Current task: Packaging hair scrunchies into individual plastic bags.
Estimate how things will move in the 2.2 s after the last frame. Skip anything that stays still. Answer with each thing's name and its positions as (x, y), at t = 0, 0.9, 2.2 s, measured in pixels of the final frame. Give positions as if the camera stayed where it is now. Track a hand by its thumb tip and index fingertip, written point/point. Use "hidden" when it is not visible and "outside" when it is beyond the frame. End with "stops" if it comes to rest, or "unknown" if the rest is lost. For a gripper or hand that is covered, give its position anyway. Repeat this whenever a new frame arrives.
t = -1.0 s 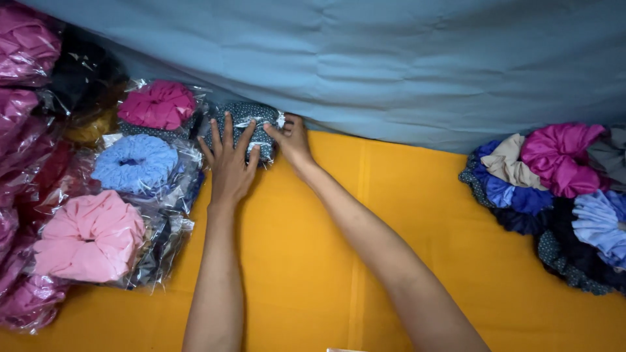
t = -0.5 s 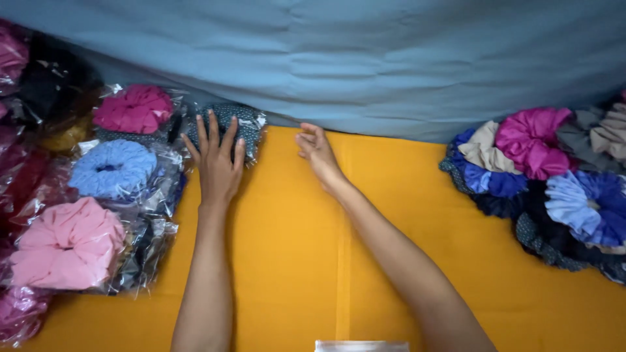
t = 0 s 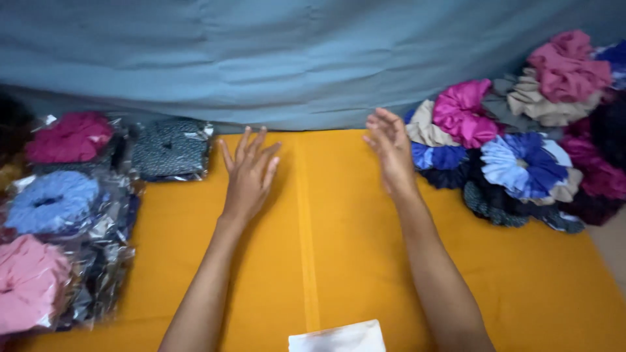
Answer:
large navy scrunchie: (614, 132) (614, 132) outside
left hand: (276, 159)/(280, 146) (535, 184)/(551, 177) (605, 156)/(620, 172)
right hand: (372, 127)/(379, 111) outside outside

